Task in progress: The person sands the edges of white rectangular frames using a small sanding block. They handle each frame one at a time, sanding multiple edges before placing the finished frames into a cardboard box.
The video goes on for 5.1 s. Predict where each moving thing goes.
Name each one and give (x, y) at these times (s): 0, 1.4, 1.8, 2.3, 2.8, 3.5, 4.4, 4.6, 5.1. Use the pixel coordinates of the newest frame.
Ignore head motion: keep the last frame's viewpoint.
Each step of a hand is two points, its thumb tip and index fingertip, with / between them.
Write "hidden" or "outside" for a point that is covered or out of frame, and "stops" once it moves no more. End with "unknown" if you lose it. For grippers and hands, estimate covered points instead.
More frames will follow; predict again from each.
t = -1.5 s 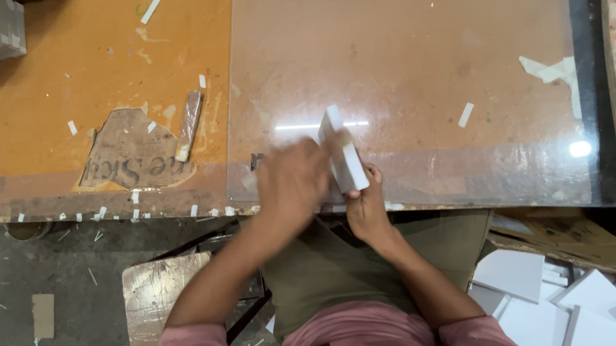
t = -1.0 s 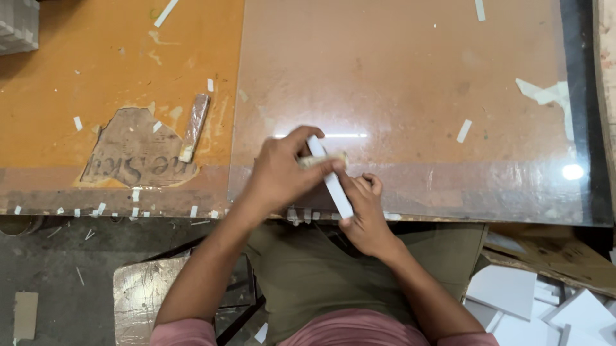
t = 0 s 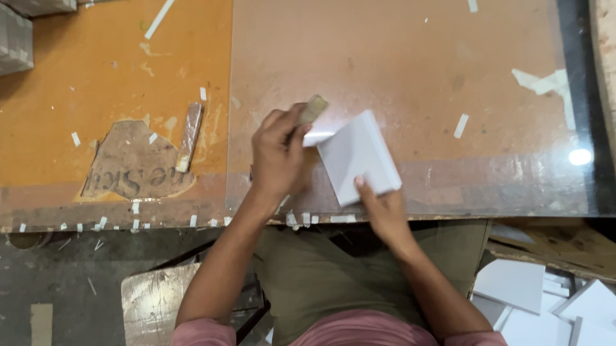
small flat sanding block: (308, 112) (347, 163) (354, 130) (348, 142) (329, 134) (321, 121) (382, 186) (375, 195) (363, 167)
white rectangular frame: (359, 158) (365, 116) (360, 121) (397, 146) outside (608, 338) (569, 320) stops
white rectangular frame: hidden hidden hidden hidden hidden outside (377, 159) (364, 171) (354, 138)
left hand: (309, 123)/(307, 103) (342, 169)/(356, 161) (343, 134)/(351, 126) (343, 151)/(349, 141) (324, 144)/(324, 132) (314, 134)/(313, 122) (363, 196)/(373, 181) (364, 195)/(379, 172) (365, 177)/(366, 151)
right hand: (358, 182)/(382, 152) (336, 164)/(414, 116) (347, 159)/(406, 113) (375, 192)/(450, 147) (579, 332)/outside outside (396, 214)/(381, 161) (381, 217)/(366, 169) (359, 196)/(356, 173)

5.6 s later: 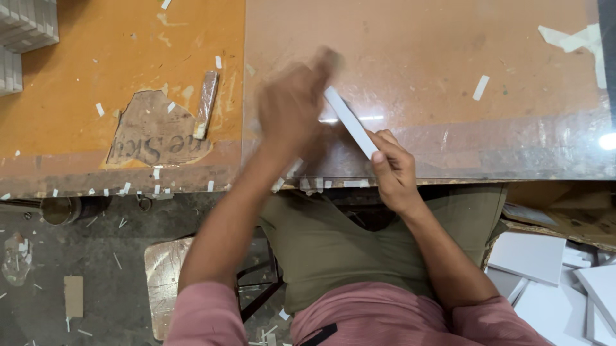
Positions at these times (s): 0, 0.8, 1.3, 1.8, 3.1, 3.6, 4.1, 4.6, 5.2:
small flat sanding block: (327, 65) (338, 100) (360, 136) (346, 131) (295, 86) (317, 151) (369, 191) (312, 95) (344, 137)
white rectangular frame: (351, 123) (346, 117) (344, 117) (323, 115) (327, 126) (332, 132) (354, 121) (353, 146) (363, 124)
left hand: (329, 66)/(337, 45) (347, 107)/(351, 91) (353, 141)/(362, 125) (351, 140)/(343, 113) (294, 101)/(293, 95) (348, 160)/(323, 122) (383, 197)/(376, 159) (335, 97)/(324, 86) (338, 151)/(338, 122)
right hand: (373, 158)/(361, 135) (360, 170)/(351, 144) (370, 162)/(352, 152) (361, 177)/(349, 156) (343, 174)/(343, 142) (353, 175)/(352, 144) (388, 220)/(367, 136) (368, 200)/(348, 150) (398, 168)/(369, 143)

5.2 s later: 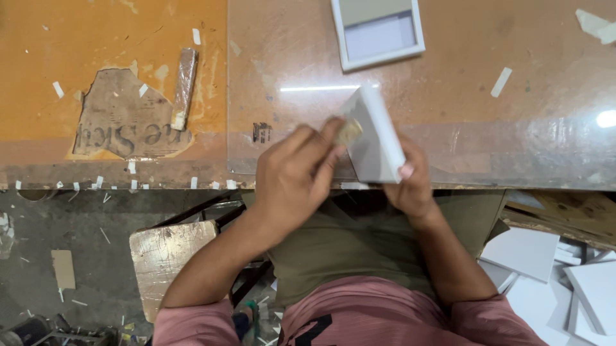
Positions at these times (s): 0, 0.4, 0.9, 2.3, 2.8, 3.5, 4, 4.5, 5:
small flat sanding block: (346, 133) (338, 89) (364, 167) (295, 157) (292, 155) (311, 127) (339, 58) (380, 153) (377, 141)
white rectangular frame: (373, 135) (369, 128) (366, 121) (543, 183) (595, 307) stops
white rectangular frame: (377, 26) (377, 26) (377, 26) (377, 26) (377, 26) (366, 104) (359, 117) (368, 105) (355, 123)
left hand: (339, 149)/(339, 116) (326, 106)/(335, 81) (346, 185)/(361, 160) (292, 163)/(306, 156) (296, 161)/(300, 151) (302, 145)/(300, 118) (345, 102)/(330, 46) (379, 159)/(381, 139) (362, 151)/(370, 125)
right hand: (405, 166)/(372, 130) (370, 174)/(415, 94) (373, 171)/(404, 93) (498, 225)/(571, 208) (535, 196)/(573, 197) (375, 148)/(390, 105) (371, 162)/(387, 123) (355, 175)/(377, 115) (377, 170)/(354, 137)

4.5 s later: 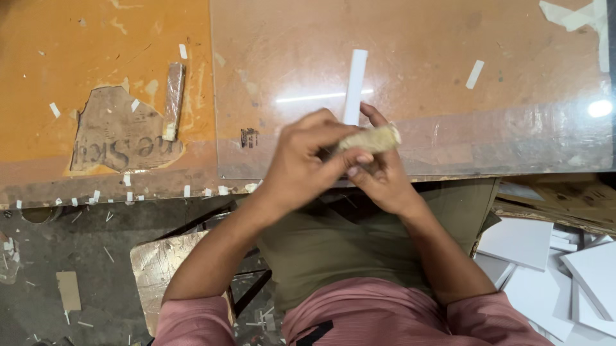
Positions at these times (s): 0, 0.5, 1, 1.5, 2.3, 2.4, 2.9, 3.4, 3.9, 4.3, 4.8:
small flat sanding block: (368, 141) (364, 130) (350, 134) (354, 160) (353, 151) (341, 120) (302, 96) (318, 91) (350, 75) (354, 118) (365, 84)
white rectangular frame: (354, 96) (343, 115) (350, 126) (343, 135) (317, 118) (323, 121) (321, 130) (341, 130) (362, 120) (364, 112) (362, 119)
left hand: (366, 147)/(368, 128) (350, 141)/(355, 114) (347, 140)/(347, 115) (341, 164)/(349, 145) (346, 155)/(345, 132) (332, 121)/(325, 115) (304, 103)/(299, 89) (313, 106)/(308, 90) (341, 89)/(342, 77) (336, 127)/(345, 115) (352, 99)/(361, 83)
right hand: (348, 166)/(366, 108) (368, 160)/(346, 132) (346, 174)/(357, 107) (351, 205)/(329, 137) (337, 167)/(330, 130) (345, 166)/(330, 134) (337, 172)/(329, 143) (354, 181)/(346, 152) (354, 172)/(417, 92) (360, 160)/(422, 89) (361, 163)/(412, 91)

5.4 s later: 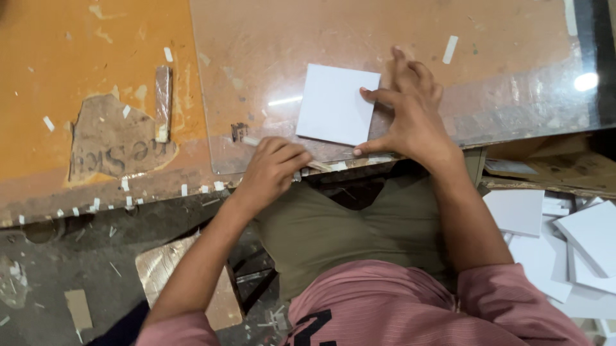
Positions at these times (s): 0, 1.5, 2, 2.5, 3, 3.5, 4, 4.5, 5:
small flat sanding block: (310, 162) (295, 143) (297, 138) (294, 141) (289, 144) (290, 148) (291, 148) (300, 150) (306, 151)
white rectangular frame: (591, 236) (591, 236) (591, 236) outside (613, 244) (603, 245) (588, 247) (583, 247) (584, 241)
white rectangular frame: (338, 105) (610, 305) outside (612, 329) stops
left hand: (296, 163)/(312, 153) (280, 147)/(287, 140) (282, 139)/(290, 134) (283, 142)/(289, 135) (279, 145)/(283, 139) (282, 149)/(286, 143) (282, 151)/(288, 144) (288, 151)/(297, 141) (290, 155)/(299, 144)
right hand: (362, 161)/(366, 99) (602, 304)/(596, 322) (598, 296)/outside (591, 258)/outside (548, 238)/(608, 236) (549, 235)/(609, 235) (546, 237)/(603, 237) (555, 226)/(609, 236) (564, 222)/outside

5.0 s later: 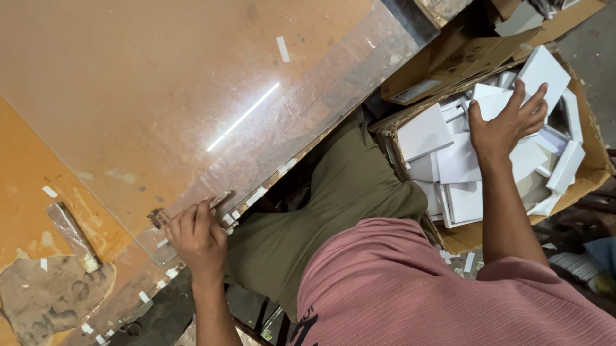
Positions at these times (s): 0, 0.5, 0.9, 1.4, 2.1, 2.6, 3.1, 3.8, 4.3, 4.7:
small flat sanding block: (218, 201) (217, 199) (213, 204) (215, 209) (213, 199) (217, 190) (220, 189) (210, 196) (202, 195) (206, 206)
open cardboard box of white frames: (493, 154) (493, 154) (493, 154) (495, 152) (480, 145) (486, 142) (498, 142) (504, 154) stops
left hand: (208, 213)/(206, 201) (213, 208)/(205, 198) (212, 212)/(201, 203) (211, 218)/(200, 208) (208, 208)/(200, 198) (215, 195)/(205, 187) (218, 197)/(209, 187) (210, 202)/(200, 194) (201, 202)/(186, 195) (205, 213)/(193, 208)
right hand: (474, 110)/(518, 85) (445, 117)/(480, 91) (378, 149)/(392, 122) (375, 152)/(381, 128) (389, 180)/(411, 160) (430, 187)/(427, 184) (422, 191)/(427, 182) (418, 127)/(442, 96) (413, 138)/(426, 110) (417, 137)/(436, 118)

